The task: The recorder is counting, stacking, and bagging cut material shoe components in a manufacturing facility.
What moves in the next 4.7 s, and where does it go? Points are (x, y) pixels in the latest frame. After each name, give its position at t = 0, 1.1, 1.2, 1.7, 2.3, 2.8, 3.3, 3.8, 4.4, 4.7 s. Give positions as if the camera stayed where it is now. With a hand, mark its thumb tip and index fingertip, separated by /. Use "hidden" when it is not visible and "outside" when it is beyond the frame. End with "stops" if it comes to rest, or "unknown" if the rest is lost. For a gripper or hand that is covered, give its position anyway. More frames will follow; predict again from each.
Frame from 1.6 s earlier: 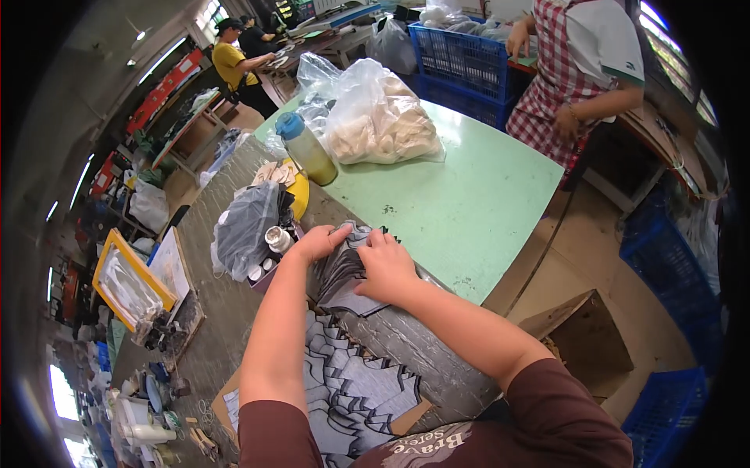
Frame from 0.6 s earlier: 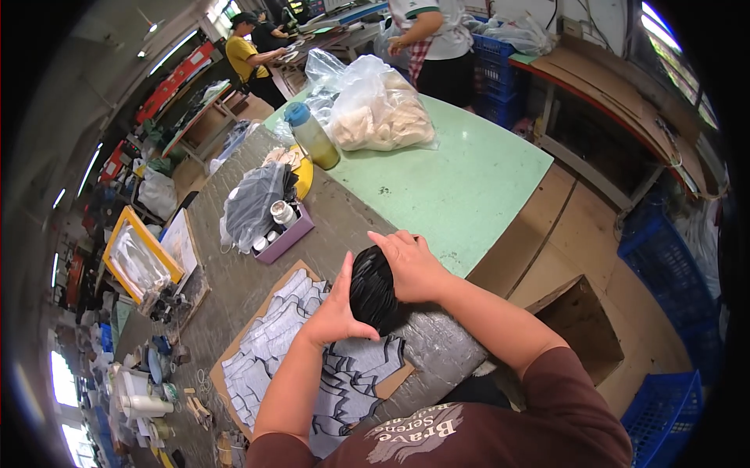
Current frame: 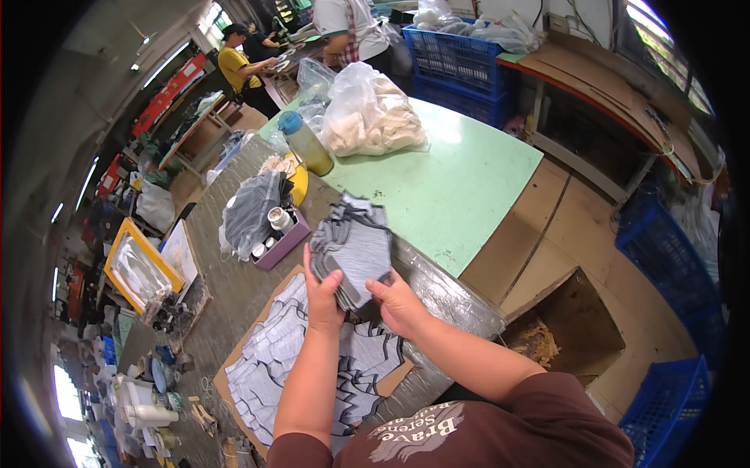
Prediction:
stack of grey and black cut shoe pieces: (350, 252) (395, 312) (401, 315) (401, 311) (402, 303) (400, 302) (403, 297) (403, 313) (418, 297) (437, 287)
left hand: (341, 277)/(316, 244) (324, 301)/(370, 269) (324, 298)/(372, 273) (361, 281)/(349, 259) (384, 289)/(382, 280) (367, 277)/(367, 278) (374, 277)/(377, 269) (410, 318)/(379, 262) (431, 329)/(418, 289) (380, 336)/(352, 262)
right hand: (366, 279)/(381, 264) (415, 330)/(413, 284) (426, 336)/(416, 287) (418, 326)/(408, 274) (418, 324)/(413, 261) (419, 326)/(413, 262) (418, 322)/(411, 262) (427, 336)/(435, 274) (425, 330)/(432, 271) (435, 314)/(442, 273)

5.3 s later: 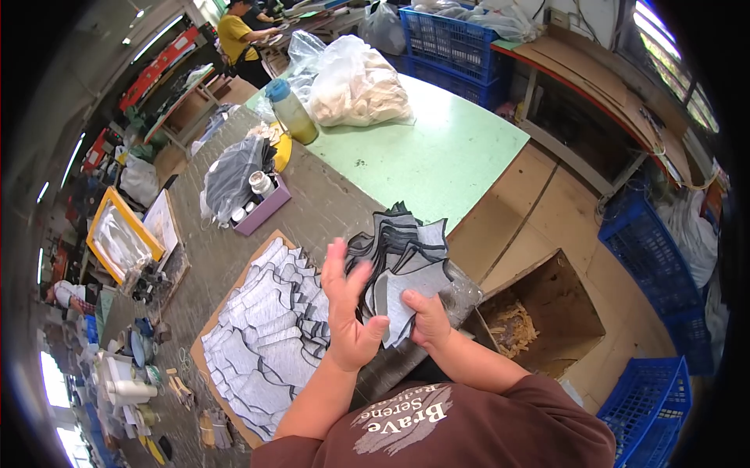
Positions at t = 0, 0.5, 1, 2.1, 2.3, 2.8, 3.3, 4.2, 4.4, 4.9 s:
stack of grey and black cut shoe pieces: (401, 267) (392, 272) (400, 322) (422, 338) (422, 331) (424, 323) (434, 320) (420, 318) (408, 302) (397, 298)
single grey cut shoe piece: hidden hidden hidden (271, 314) (355, 334) (350, 315) (373, 307) (341, 306) (331, 306) (331, 306)
left hand: (385, 307)/(350, 261) (365, 303)/(365, 283) (370, 294)/(383, 290) (254, 267)/(256, 254) (357, 290)/(364, 280) (356, 283)/(361, 265) (379, 331)/(363, 299) (362, 312)/(364, 297) (381, 344)/(370, 288) (406, 344)/(398, 296)
right hand: (400, 296)/(391, 266) (399, 302)/(382, 272) (441, 346)/(383, 293) (400, 319)/(375, 323) (399, 324)/(371, 326) (427, 326)/(390, 325) (430, 314)/(401, 308) (459, 311)/(400, 288) (421, 335)/(422, 266) (420, 330)/(423, 273)

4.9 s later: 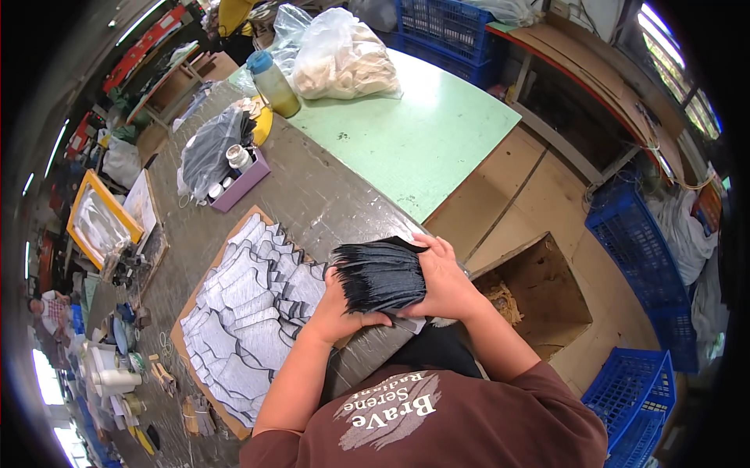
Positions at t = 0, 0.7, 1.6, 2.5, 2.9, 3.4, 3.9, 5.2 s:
stack of grey and black cut shoe pieces: (380, 276) (413, 243) (312, 298) (333, 301) (317, 250) (299, 355) (304, 258) (258, 353)
thin rubber band: hidden hidden hidden hidden (340, 311) (315, 314) (301, 236) hidden
left hand: (390, 326)/(381, 274) (389, 292)/(340, 230) (189, 361)/(191, 363) (237, 333)/(249, 339) (316, 357)/(335, 326) (293, 271)/(276, 281) (258, 286)/(260, 263) (308, 415)/(247, 355)
right hand: (404, 311)/(407, 251) (436, 272)/(415, 253) (305, 294)/(294, 270) (359, 339)/(321, 267) (337, 278)/(334, 222) (341, 357)/(294, 311) (329, 268)/(308, 225) (288, 378)/(262, 301)

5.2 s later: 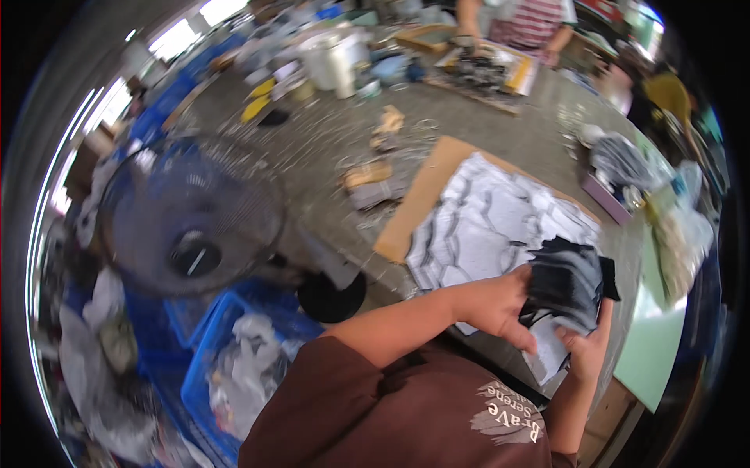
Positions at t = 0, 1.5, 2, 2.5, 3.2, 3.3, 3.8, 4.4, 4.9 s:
stack of grey and black cut shoe pieces: (566, 292) (280, 330) (289, 347) (268, 334) (531, 199) (605, 188) (641, 256) (653, 282) (656, 281)
thin rubber band: hidden hidden hidden hidden (556, 130) (635, 132) (663, 234) (669, 246) (674, 256)
clear plastic bag: hidden (304, 363) (290, 384) (306, 362) (601, 287) (632, 299) (645, 355) (659, 354) (660, 344)
left hand: (525, 358)/(566, 284) (284, 342)/(280, 329) (291, 365)/(282, 341) (266, 341)/(265, 335) (520, 180)/(566, 183) (601, 170)/(632, 183) (644, 243)/(655, 262) (651, 264)/(659, 280) (654, 264)/(660, 271)
right hand: (559, 330)/(589, 278) (390, 365)/(375, 338) (379, 369)/(363, 344) (379, 360)/(367, 337) (620, 303)/(631, 292) (643, 327)/(650, 322) (656, 391)/(656, 382) (639, 372)/(651, 380) (662, 361)/(657, 363)

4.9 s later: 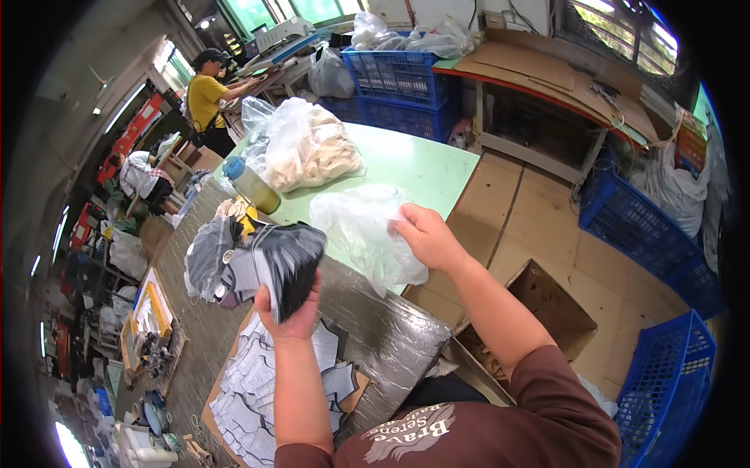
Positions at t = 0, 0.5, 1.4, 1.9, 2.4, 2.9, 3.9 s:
stack of grey and black cut shoe pieces: (287, 267) (377, 265) (368, 266) (341, 250) (343, 251) (366, 248) (357, 213)
thin rubber band: (260, 238) (399, 242) hidden hidden hidden hidden hidden
clear plastic bag: (369, 232) (453, 230) (401, 215) (392, 221) (392, 216) (373, 251) (354, 262)
left hand: (261, 287)/(281, 253) (360, 278)/(372, 247) (341, 255)/(355, 258) (316, 249)/(342, 239) (317, 245)/(335, 242) (334, 240)/(345, 227) (331, 226)/(342, 218)
right hand: (392, 222)/(396, 228) (385, 204)/(376, 214) (395, 260)/(400, 255) (421, 275)/(418, 270) (384, 287)/(388, 280) (346, 350)/(345, 341) (374, 312)/(373, 310)

